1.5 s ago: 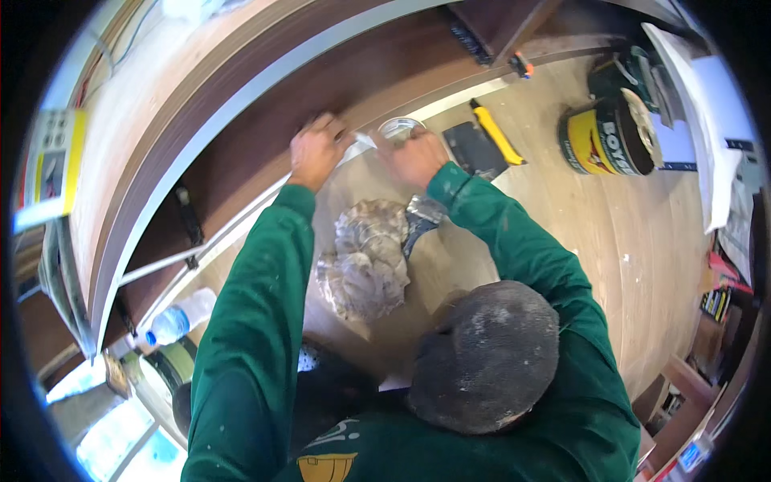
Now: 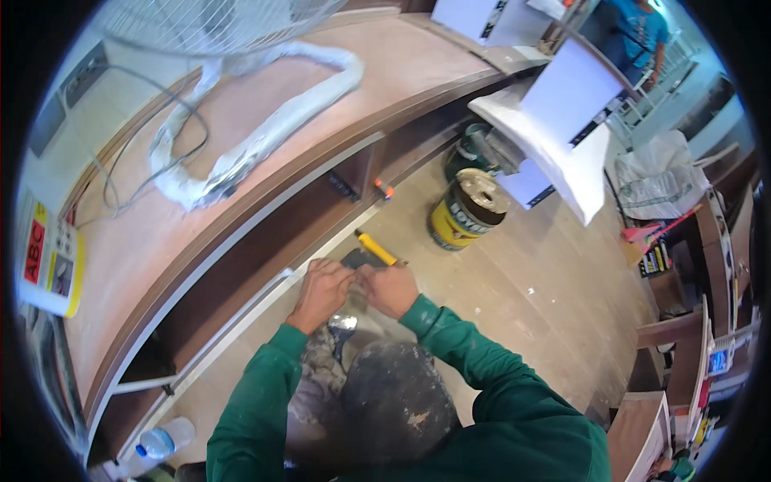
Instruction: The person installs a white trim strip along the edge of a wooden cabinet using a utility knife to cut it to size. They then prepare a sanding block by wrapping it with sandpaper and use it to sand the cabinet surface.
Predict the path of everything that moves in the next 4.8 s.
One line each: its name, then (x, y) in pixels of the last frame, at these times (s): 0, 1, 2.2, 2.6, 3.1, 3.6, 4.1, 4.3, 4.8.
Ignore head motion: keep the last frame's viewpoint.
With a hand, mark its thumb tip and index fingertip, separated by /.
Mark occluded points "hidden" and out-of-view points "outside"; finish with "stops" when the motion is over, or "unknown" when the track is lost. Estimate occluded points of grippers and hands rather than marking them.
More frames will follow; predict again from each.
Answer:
long white tape strip: (284, 275) (260, 293) (285, 273) (289, 269) stops
left hand: (350, 276)/(353, 275) (349, 310)/(348, 293) (274, 289)/(256, 283) (282, 280)/(261, 277) stops
right hand: (365, 282)/(365, 279) (350, 298)/(348, 287) (369, 211)/(368, 212) (367, 206)/(365, 207) (363, 205)/(363, 205) stops

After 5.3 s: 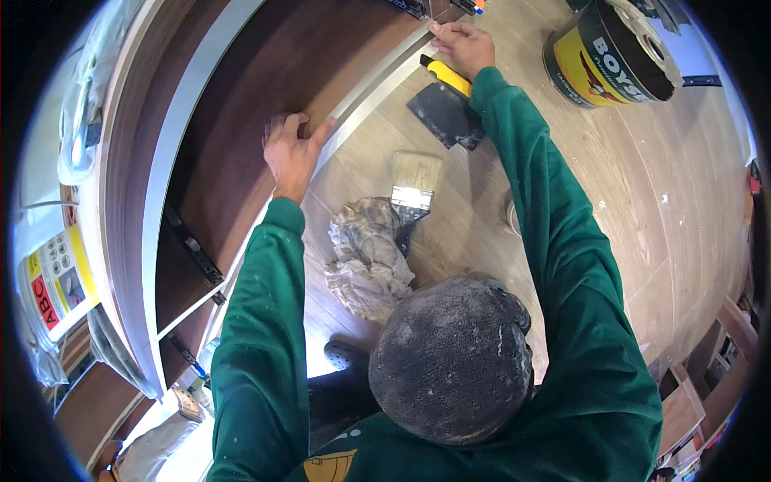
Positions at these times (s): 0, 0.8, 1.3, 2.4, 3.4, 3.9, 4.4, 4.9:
long white tape strip: (343, 106) (303, 158) (273, 200) (298, 162) (302, 150) (296, 161) (293, 164) (297, 158)
left hand: (330, 124)/(307, 121) (261, 215)/(249, 210) (220, 285)/(210, 277) (253, 286)/(247, 283) (296, 220)/(294, 218) (339, 176)/(307, 161) (349, 167)/(311, 149) (362, 151)/(322, 134)
right hand: (430, 27)/(438, 30) (439, 28)/(437, 28) (364, 63)/(366, 62) (430, 26)/(435, 24) (476, 65)/(482, 63) (492, 90)/(498, 89) (446, 20)/(452, 18) (442, 18)/(449, 15)

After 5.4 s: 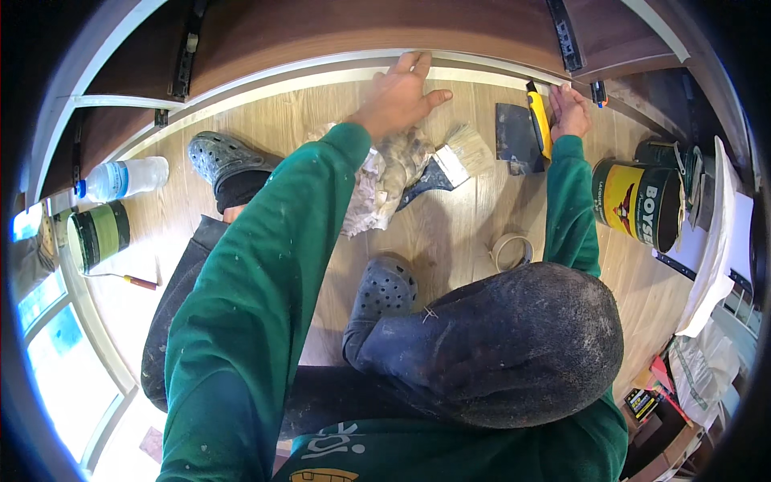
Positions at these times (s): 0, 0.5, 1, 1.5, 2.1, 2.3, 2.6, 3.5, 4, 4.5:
left hand: (449, 95)/(425, 53) (425, 95)/(399, 52) (426, 93)/(398, 54) (427, 94)/(398, 54) (321, 121)/(307, 79) (279, 136)/(267, 104) (249, 151)/(239, 125) (219, 164)/(211, 140) (201, 174)/(193, 154) (254, 176)/(247, 154)
right hand: (563, 85)/(567, 88) (559, 82)/(562, 85) (559, 81)/(561, 83) (559, 80)/(561, 83) (561, 78)/(558, 82) (562, 78)/(558, 82) (533, 72)/(536, 73) (477, 61)/(479, 57) (486, 62)/(483, 57) (460, 61)/(455, 56)

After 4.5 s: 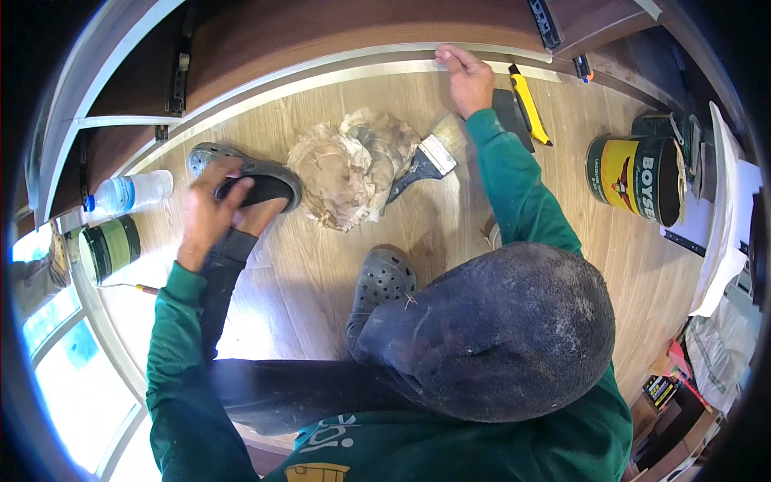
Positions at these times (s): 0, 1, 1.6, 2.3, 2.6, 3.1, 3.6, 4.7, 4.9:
dark gray sandpaper sheet: (511, 114) (558, 122) (457, 148) (542, 138) (540, 161) stops
yellow-backed sandpaper sheet: (705, 167) (705, 167) (705, 167) (705, 167) (705, 167) (707, 170) (701, 161) (410, 8) (359, 14)
left hand: (249, 180)/(242, 161) (358, 155)/(337, 120) (429, 137)/(432, 131) (370, 129)/(375, 120) (252, 131)/(256, 126) (209, 173)/(213, 170) (209, 174)/(213, 172) (361, 3)/outside (283, 91)/(266, 8)
right hand: (439, 52)/(434, 48) (550, 139)/(567, 123) (494, 162)/(502, 137) (563, 155)/(566, 159) (711, 210)/(711, 204) (702, 185)/(706, 181) (697, 181)/(701, 172) (514, 42)/(526, 45) outside

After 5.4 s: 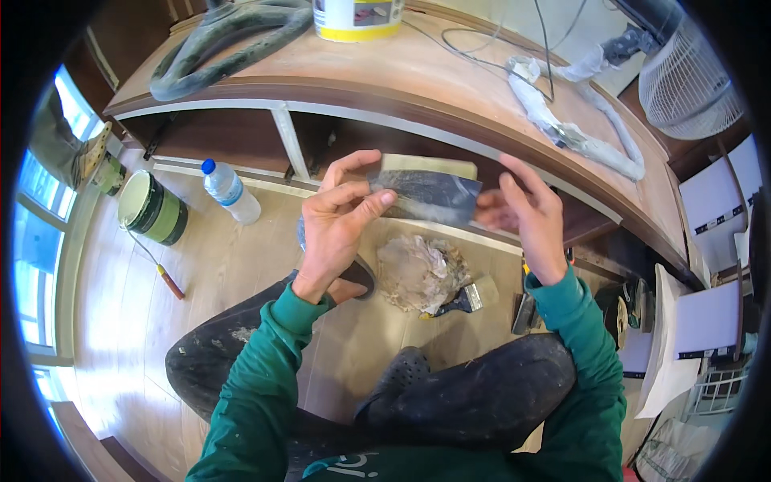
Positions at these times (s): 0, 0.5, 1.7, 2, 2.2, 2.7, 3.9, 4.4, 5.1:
yellow-backed sandpaper sheet: (426, 190) (441, 190) (444, 193) (434, 233) (429, 213) (434, 206) (437, 182) (441, 178) (437, 183)
left hand: (394, 208)/(393, 193) (418, 239)/(421, 197) (419, 232)/(401, 162) (415, 230)/(376, 146) (409, 229)/(385, 161) (411, 208)/(407, 188) (411, 195)/(394, 168) (400, 199)/(393, 195) (412, 201)/(407, 211)
right hand: (500, 185)/(496, 164) (474, 236)/(463, 209) (469, 225)/(482, 177) (463, 232)/(461, 207) (459, 226)/(451, 216) (470, 220)/(489, 185) (456, 221)/(470, 227) (454, 220)/(467, 209) (440, 234)/(438, 211)

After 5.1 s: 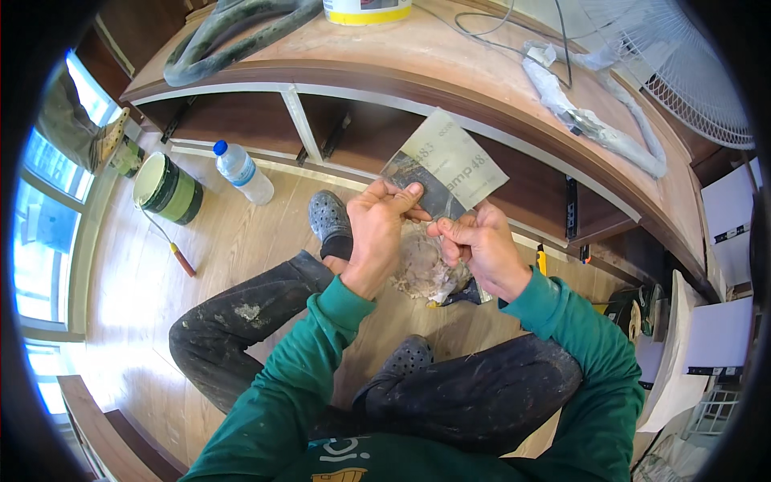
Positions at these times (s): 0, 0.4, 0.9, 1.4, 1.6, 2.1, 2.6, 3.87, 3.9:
yellow-backed sandpaper sheet: (443, 166) (442, 173) (412, 224) (438, 212) (443, 214) (439, 203) (446, 187) stops
left hand: (416, 184)/(411, 194) (423, 203)/(422, 207) (381, 203)/(390, 186) (374, 251)/(393, 184) (394, 260)/(412, 199) (419, 268)/(413, 222) (416, 213)/(418, 181) (415, 187)/(412, 189) (413, 187)/(411, 189)
right hand: (443, 219)/(444, 196) (440, 220)/(446, 198) (450, 241)/(452, 175) (463, 222)/(456, 199) (463, 227)/(457, 203) (464, 263)/(466, 231) (470, 216)/(478, 198) (469, 197)/(500, 169) (466, 198)/(496, 168)

